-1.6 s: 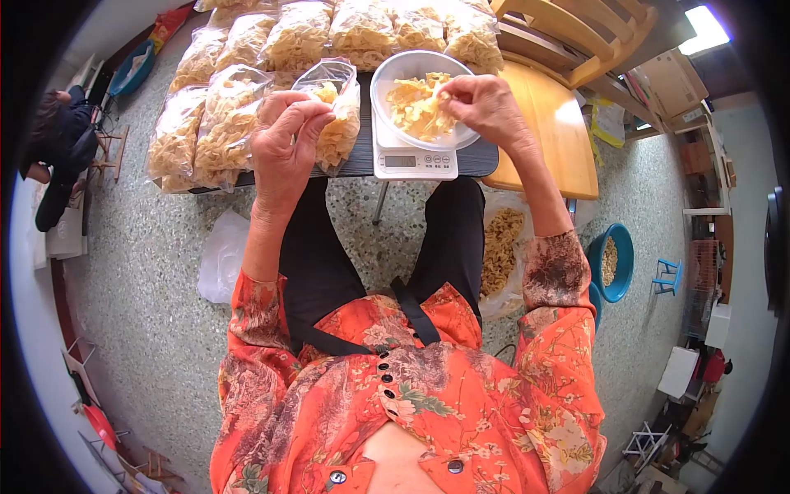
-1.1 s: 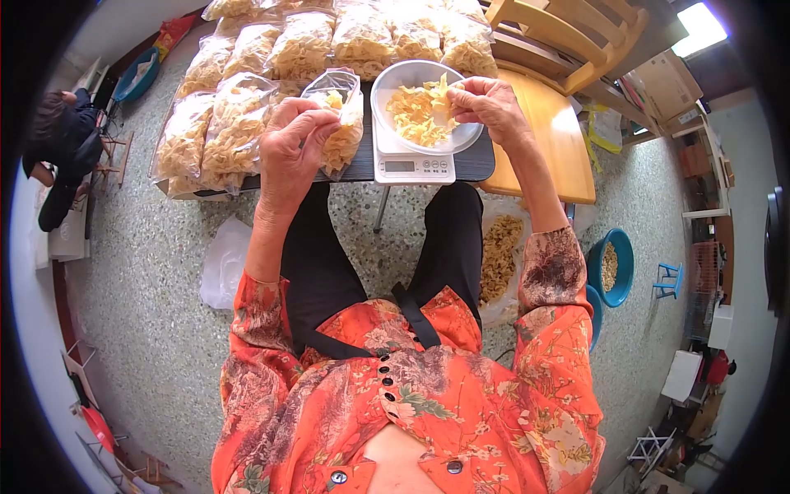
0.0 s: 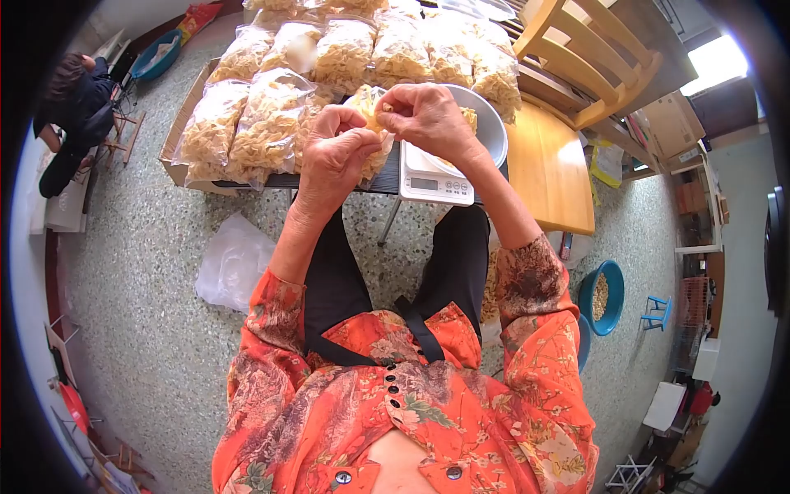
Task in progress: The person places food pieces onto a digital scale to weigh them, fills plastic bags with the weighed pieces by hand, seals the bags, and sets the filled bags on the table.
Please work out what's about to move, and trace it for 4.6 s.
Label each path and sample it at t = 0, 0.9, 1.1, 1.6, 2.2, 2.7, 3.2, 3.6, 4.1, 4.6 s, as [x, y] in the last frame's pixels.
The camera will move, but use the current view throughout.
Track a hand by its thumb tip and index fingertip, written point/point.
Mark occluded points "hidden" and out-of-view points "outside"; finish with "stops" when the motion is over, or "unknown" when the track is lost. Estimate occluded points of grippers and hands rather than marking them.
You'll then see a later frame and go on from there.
open clear plastic bag of yellow food pieces: [370, 144] [370, 131] [377, 131] [375, 129] [382, 129] [368, 140] [373, 136] [379, 133] [386, 129] [387, 132]
small bunch of yellow food strips: hidden hidden [452, 129] [433, 128] [477, 107] [368, 115] hidden hidden hidden hidden
small bunch of yellow food strips: hidden hidden hidden hidden hidden hidden hidden [459, 127] [453, 132] [479, 93]
left hand: [377, 148]/[376, 138] [374, 129]/[373, 121] [381, 133]/[380, 126] [374, 142]/[378, 134] [385, 143]/[387, 135] [373, 147]/[373, 139] [368, 142]/[369, 134] [377, 137]/[376, 129] [384, 132]/[384, 124] [387, 136]/[386, 128]
right hand: [383, 113]/[384, 111] [432, 91]/[429, 88] [468, 115]/[464, 110] [434, 129]/[436, 117] [487, 90]/[487, 87] [372, 113]/[375, 108] [425, 102]/[404, 92] [477, 125]/[462, 111] [465, 127]/[461, 126] [491, 85]/[492, 81]

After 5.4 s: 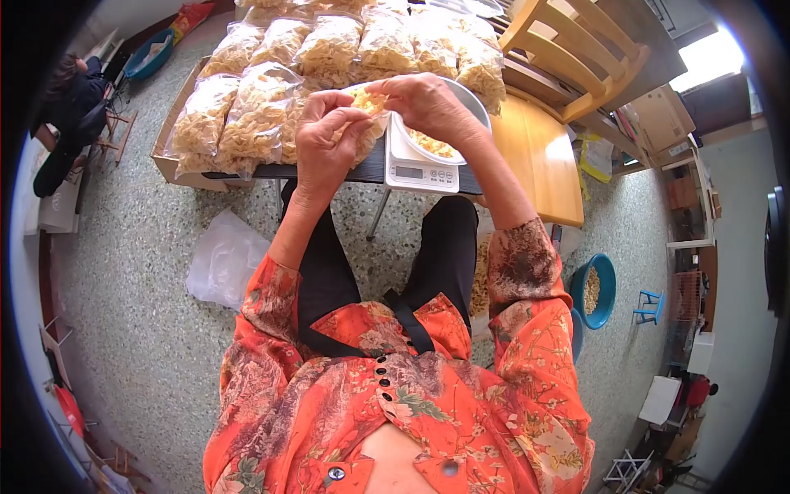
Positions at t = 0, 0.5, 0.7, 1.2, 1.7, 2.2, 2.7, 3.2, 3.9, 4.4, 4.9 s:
open clear plastic bag of yellow food pieces: [365, 126] [363, 115] [364, 115] [364, 116] [371, 117] [369, 125] [356, 139] [352, 128] [347, 124] [347, 124] [298, 139]
small bunch of yellow food strips: hidden [422, 126] [422, 126] [425, 122] [462, 95] [380, 87] [343, 98] [341, 92] [338, 99] hidden hidden
left hand: [366, 123]/[365, 115] [365, 115]/[360, 108] [362, 119]/[358, 111] [358, 119]/[356, 111] [368, 123]/[367, 114] [375, 135]/[374, 125] [361, 133]/[360, 122] [350, 119]/[346, 112] [342, 115]/[339, 108] [342, 109]/[339, 104] [292, 156]/[281, 148]
right hand: [385, 101]/[372, 89] [430, 146]/[421, 115] [419, 144]/[408, 110] [421, 118]/[424, 116] [473, 85]/[467, 85] [389, 66]/[390, 74] [351, 115]/[347, 106] [356, 106]/[363, 95] [351, 98]/[351, 82] [361, 124]/[349, 100] [395, 66]/[384, 65]

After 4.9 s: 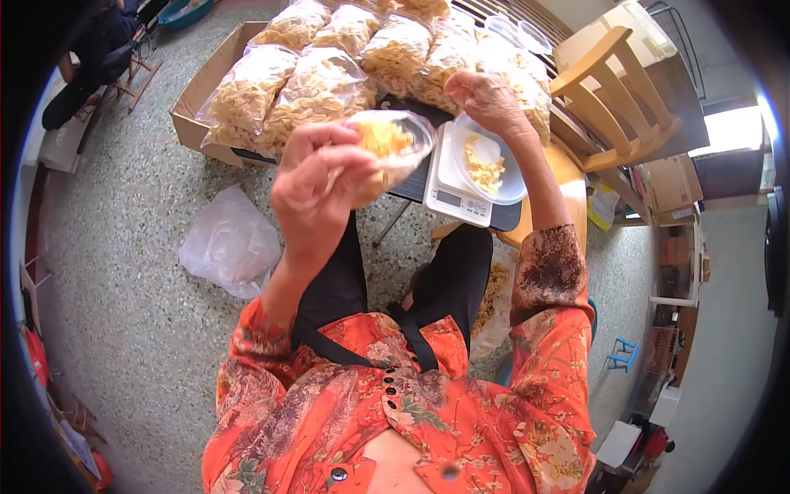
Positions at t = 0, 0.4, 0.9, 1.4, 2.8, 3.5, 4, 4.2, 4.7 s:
open clear plastic bag of yellow food pieces: [384, 151] [345, 209] [355, 214] [367, 218] [413, 159] [416, 154] [418, 147] [421, 147] [428, 134]
few loose yellow food pieces: hidden hidden hidden [414, 115] [469, 95] [412, 126] hidden hidden hidden
left hand: [371, 166]/[365, 156] [351, 244]/[344, 231] [372, 253]/[364, 237] [378, 253]/[372, 239] [417, 165]/[415, 156] [412, 149]/[412, 139] [407, 140]/[406, 132] [415, 137]/[414, 130] [422, 139]/[420, 132]
right hand: [461, 91]/[451, 87] [460, 98]/[456, 101] [464, 112]/[463, 118] [418, 104]/[416, 103] [478, 80]/[476, 78] [435, 138]/[421, 133] [476, 107]/[471, 99] [496, 164]/[497, 143] [484, 172]/[481, 153]

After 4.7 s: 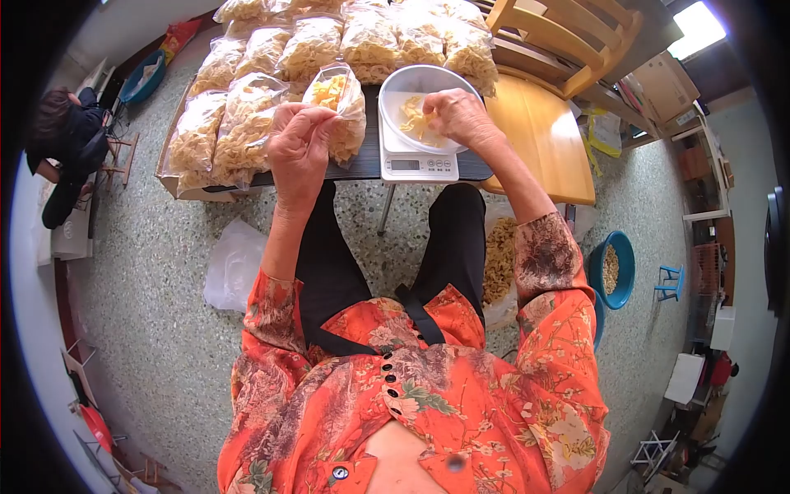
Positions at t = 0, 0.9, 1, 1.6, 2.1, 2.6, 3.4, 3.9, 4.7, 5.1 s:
open clear plastic bag of yellow food pieces: [338, 114] [347, 129] [344, 135] [343, 124] [343, 120] [341, 115] [346, 125] [344, 139] [353, 121] [353, 120]
small bunch of yellow food strips: [422, 120] [331, 102] [327, 105] hidden hidden hidden hidden hidden hidden hidden
pinch of yellow food bits: hidden hidden hidden hidden [417, 118] [418, 115] [341, 86] hidden hidden hidden
left hand: [334, 120]/[331, 115] [351, 130]/[350, 120] [348, 132]/[347, 122] [340, 128]/[337, 121] [343, 125]/[340, 118] [345, 124]/[342, 117] [350, 126]/[349, 119] stops
right hand: [435, 128]/[427, 111] [342, 95]/[339, 91] [338, 106]/[337, 102] [372, 95]/[359, 83] [417, 126]/[406, 101] [416, 110]/[415, 109] [346, 84]/[348, 77] [345, 114]/[338, 117] [440, 138]/[429, 112] [422, 136]/[411, 109]

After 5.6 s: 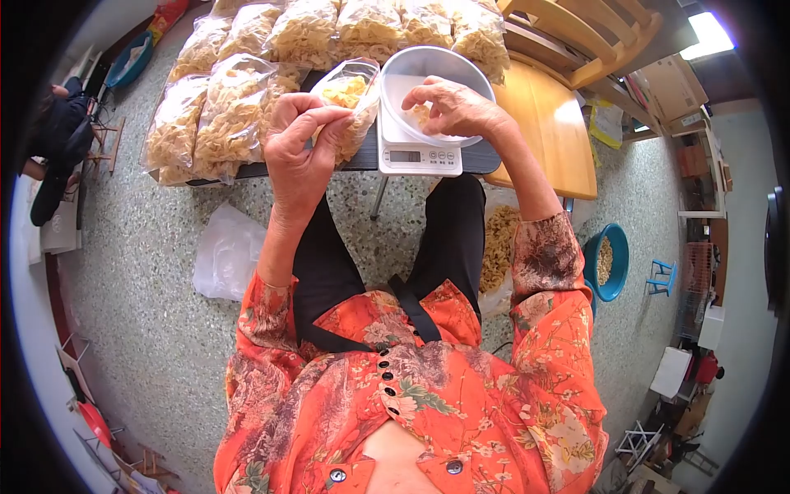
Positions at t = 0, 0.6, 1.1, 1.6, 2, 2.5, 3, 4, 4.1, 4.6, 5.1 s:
open clear plastic bag of yellow food pieces: [351, 109] [354, 107] [349, 109] [335, 117] [331, 113] [341, 116] [351, 115] [298, 101] [301, 96] [308, 99] [318, 93]
left hand: [347, 121]/[345, 112] [352, 122]/[351, 110] [351, 122]/[350, 111] [334, 128]/[332, 120] [338, 133]/[336, 127] [333, 125]/[331, 118] [331, 127]/[330, 119] [282, 116]/[282, 103] [287, 113]/[286, 99] [292, 111]/[294, 98] [306, 110]/[306, 99]
right hand: [427, 127]/[408, 106] [425, 109]/[422, 108] [398, 71]/[398, 63] [356, 89]/[337, 82] [347, 145]/[337, 115] [440, 124]/[448, 92] [497, 253]/[497, 250] [468, 244]/[481, 225] [462, 246]/[474, 230] [472, 255]/[482, 237] [449, 268]/[459, 242]

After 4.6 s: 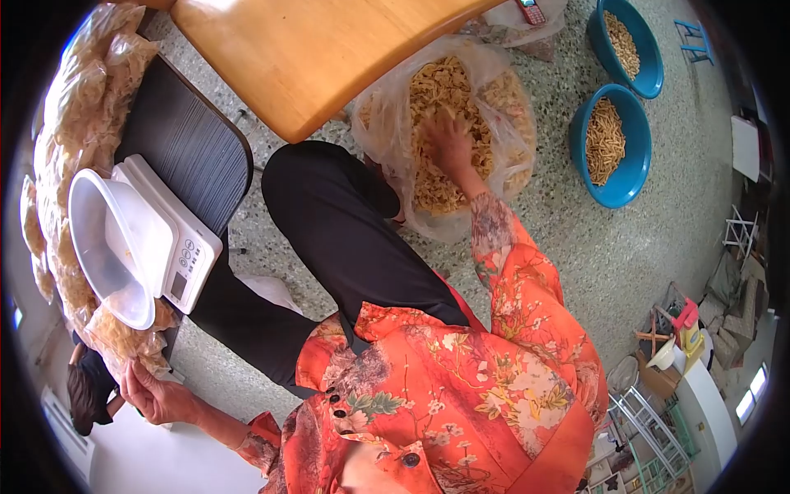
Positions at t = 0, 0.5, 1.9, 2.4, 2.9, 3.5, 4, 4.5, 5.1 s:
open clear plastic bag of yellow food pieces: [128, 338] [125, 341] [134, 307] [139, 305] [140, 296] [141, 302] [139, 327] stops
large handful of yellow food strips: hidden hidden [469, 147] [467, 153] [517, 147] [221, 50] [97, 232] [129, 224] [130, 248]
left hand: [134, 365]/[128, 360] [135, 368]/[128, 362] [142, 338]/[135, 334] [147, 334]/[140, 330] [150, 317]/[142, 314] [154, 310]/[149, 311] [151, 330]/[145, 335] [146, 334]/[140, 340] [144, 331]/[138, 335]
right hand: [432, 147]/[427, 120] [418, 173]/[407, 142] [468, 147]/[477, 125] [462, 150]/[477, 132] [512, 144]/[506, 117] [179, 26]/[189, 8] [90, 249]/[75, 218] [137, 242]/[96, 202] [140, 269]/[95, 220]

